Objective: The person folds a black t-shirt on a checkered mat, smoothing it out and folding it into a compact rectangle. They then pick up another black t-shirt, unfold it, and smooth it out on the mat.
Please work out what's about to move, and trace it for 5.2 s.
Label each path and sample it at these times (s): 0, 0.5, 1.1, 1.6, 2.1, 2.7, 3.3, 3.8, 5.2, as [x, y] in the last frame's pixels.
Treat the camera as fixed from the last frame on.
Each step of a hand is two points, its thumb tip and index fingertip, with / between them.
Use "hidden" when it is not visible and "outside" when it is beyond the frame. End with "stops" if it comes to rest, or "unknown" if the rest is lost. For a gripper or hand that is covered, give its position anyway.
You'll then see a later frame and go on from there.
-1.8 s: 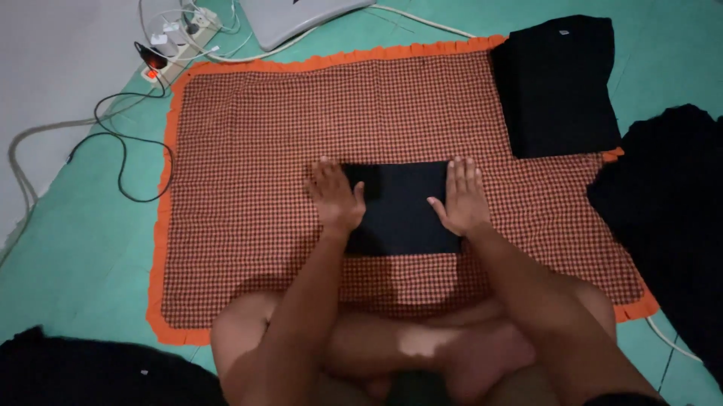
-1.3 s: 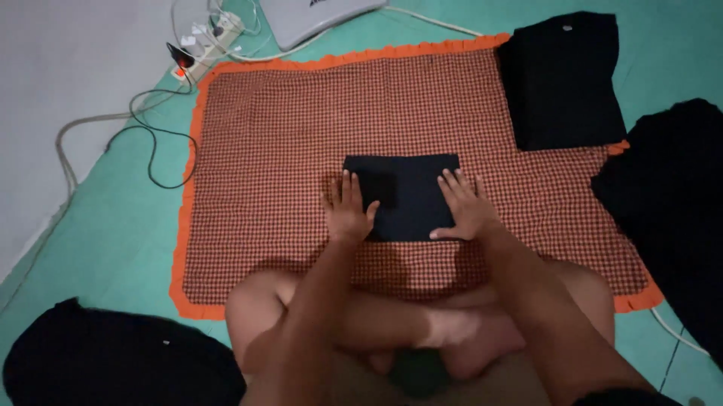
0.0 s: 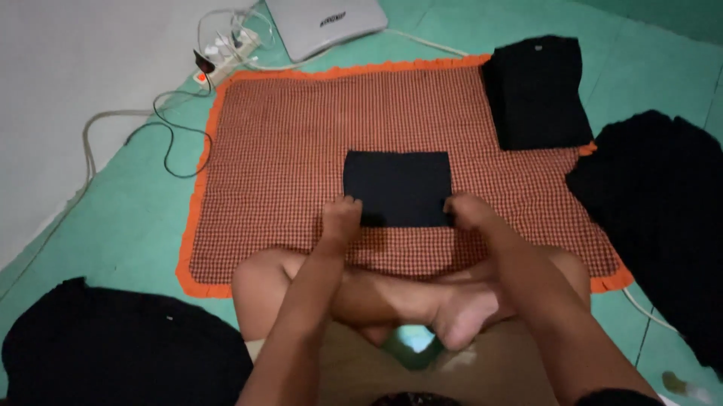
folded black t-shirt: [398, 189] [397, 188] [395, 185] [394, 182] [394, 177] [397, 156] [397, 185] [393, 178] [396, 178]
left hand: [355, 213]/[354, 213] [360, 221]/[360, 208] [380, 227]/[358, 209] [391, 225]/[359, 208] [362, 207]/[358, 207] [341, 155]/[341, 152] [352, 148]/[346, 154] [396, 185]/[379, 154] [394, 197]/[380, 157]
right hand: [457, 220]/[448, 210] [443, 224]/[438, 217] [443, 214]/[434, 199] [435, 206]/[422, 185] [438, 194]/[433, 179] [449, 147]/[442, 138] [437, 145]/[436, 142] [397, 191]/[402, 156] [433, 216]/[445, 160]

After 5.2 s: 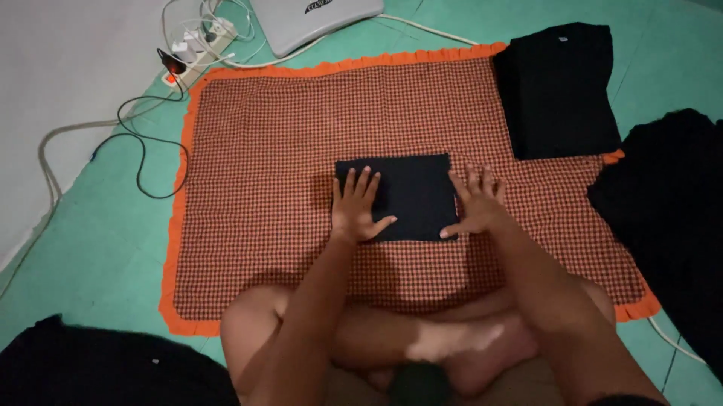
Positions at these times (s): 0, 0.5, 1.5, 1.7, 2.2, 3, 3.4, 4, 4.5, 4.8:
folded black t-shirt: [395, 197] [397, 200] [395, 200] [396, 199] [403, 202] [398, 204] [414, 204] [525, 179] [554, 98] [544, 104]
left hand: [394, 220]/[377, 174] [409, 204]/[394, 170] [326, 166]/[313, 169] [345, 235]/[326, 236] [360, 225]/[342, 233] [363, 237]/[343, 204] [371, 225]/[368, 206] [501, 153]/[498, 145] [539, 26]/[531, 33] [517, 44]/[510, 53]
right hand: [438, 239]/[450, 173] [414, 203]/[414, 175] [385, 238]/[389, 183] [372, 228]/[372, 178] [344, 173]/[345, 159] [353, 175]/[356, 163] [428, 169]/[433, 156] [623, 147]/[640, 137] [633, 15]/[647, 7] [598, 47]/[606, 32]

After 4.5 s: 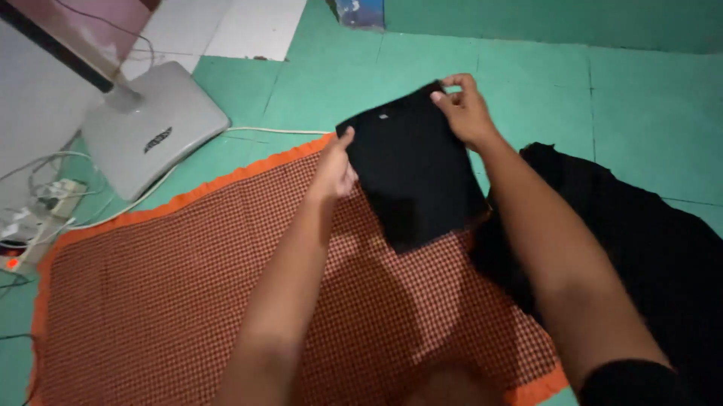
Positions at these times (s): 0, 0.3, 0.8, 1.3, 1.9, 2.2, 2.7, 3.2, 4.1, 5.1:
black t-shirt with yellow logo: hidden hidden hidden hidden hidden hidden hidden [672, 306] [693, 331] outside
left hand: [356, 124]/[358, 126] [355, 134]/[356, 139] [392, 194]/[383, 203] [406, 165]/[418, 137] [418, 163]/[427, 139] [419, 163]/[428, 140] [420, 160]/[430, 138] [458, 242]/[469, 208] [547, 319]/[534, 295] outside
right hand: [435, 94]/[445, 84] [425, 121]/[428, 105] [443, 171]/[455, 146] [398, 198]/[437, 151] [392, 214]/[434, 162] [390, 213]/[435, 163] [392, 214]/[436, 161] [534, 276]/[559, 246] [619, 299]/[621, 292] outside

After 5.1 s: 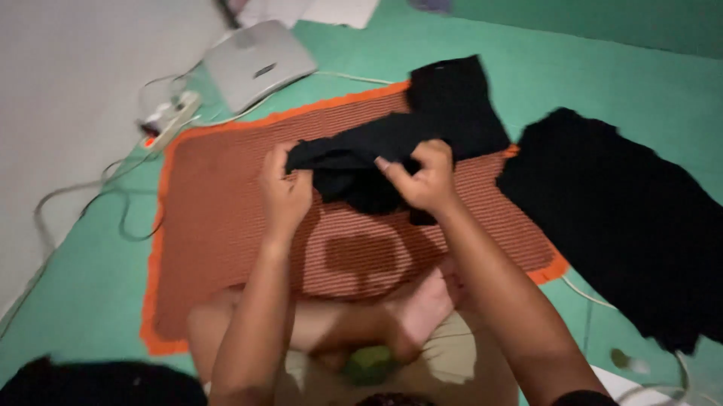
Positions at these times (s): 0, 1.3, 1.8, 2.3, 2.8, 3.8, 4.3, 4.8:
black t-shirt with yellow logo: [373, 164] [342, 221] [344, 219] [337, 217] [347, 224] [336, 220] stops
left hand: [308, 158]/[305, 149] [308, 242]/[308, 238] [320, 255]/[314, 238] [309, 227]/[307, 226] [303, 231]/[299, 226] [295, 213]/[296, 217] [311, 267]/[300, 247] [297, 225]/[288, 223]
right hand: [386, 163]/[391, 163] [392, 208]/[388, 201] [398, 218]/[395, 203] [376, 210]/[377, 210] [391, 208]/[391, 200] [372, 198]/[373, 197] [385, 236]/[390, 225] [396, 194]/[393, 190]

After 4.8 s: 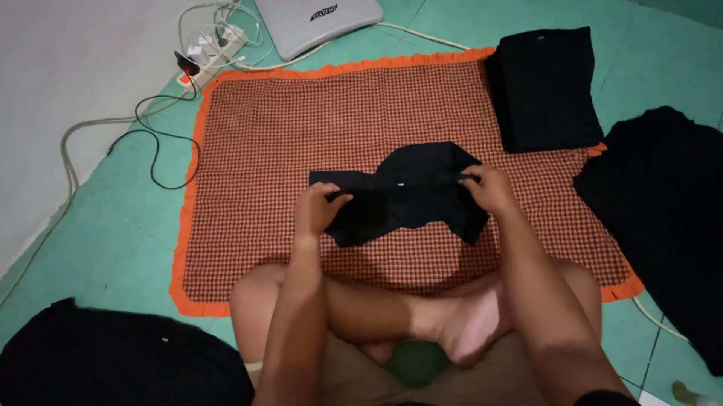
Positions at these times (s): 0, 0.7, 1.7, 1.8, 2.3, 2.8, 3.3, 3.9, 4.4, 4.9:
black t-shirt with yellow logo: [401, 197] [401, 198] [400, 197] [399, 197] [401, 194] [406, 190] [398, 183] [378, 180] [366, 183] [371, 181]
left hand: [351, 197]/[340, 193] [335, 186]/[334, 188] [351, 193]/[347, 193] [347, 188]/[348, 191] [348, 181]/[351, 182] [407, 232]/[385, 183] [358, 160]/[359, 168] [301, 152]/[330, 146] [308, 185]/[285, 188] [246, 184]/[234, 183]
right hand: [462, 178]/[459, 173] [458, 175]/[462, 172] [441, 179]/[441, 172] [443, 176]/[443, 169] [452, 162]/[455, 156] [387, 196]/[387, 191] [414, 223]/[412, 176] [431, 187]/[449, 149] [466, 181]/[483, 181] [491, 132]/[497, 144]

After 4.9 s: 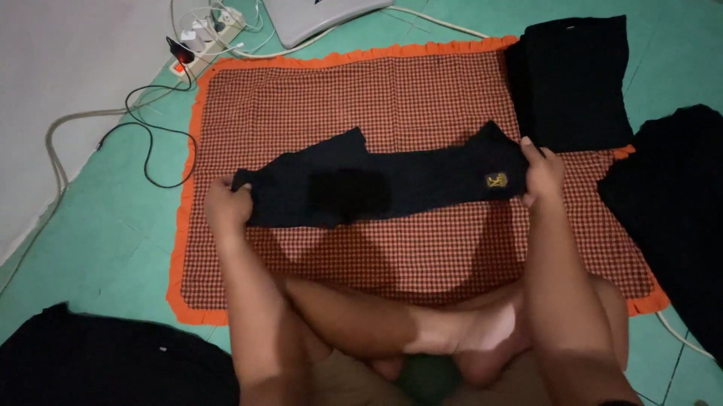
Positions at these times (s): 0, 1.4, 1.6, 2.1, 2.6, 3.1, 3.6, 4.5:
black t-shirt with yellow logo: [382, 184] [392, 186] [387, 165] [377, 169] [375, 179] [384, 180] [388, 177] [406, 179]
left hand: [247, 186]/[234, 185] [299, 153]/[296, 138] [310, 132]/[292, 109] [374, 214]/[359, 195] [354, 220]/[346, 230] [288, 167]/[253, 155] [299, 164]/[293, 159] [341, 173]/[335, 162]
right hand: [514, 133]/[518, 145] [500, 148]/[510, 135] [497, 133]/[512, 127] [476, 158]/[490, 135] [509, 189]/[513, 186] [458, 168]/[464, 137] [336, 146]/[315, 114] [452, 134]/[442, 108]

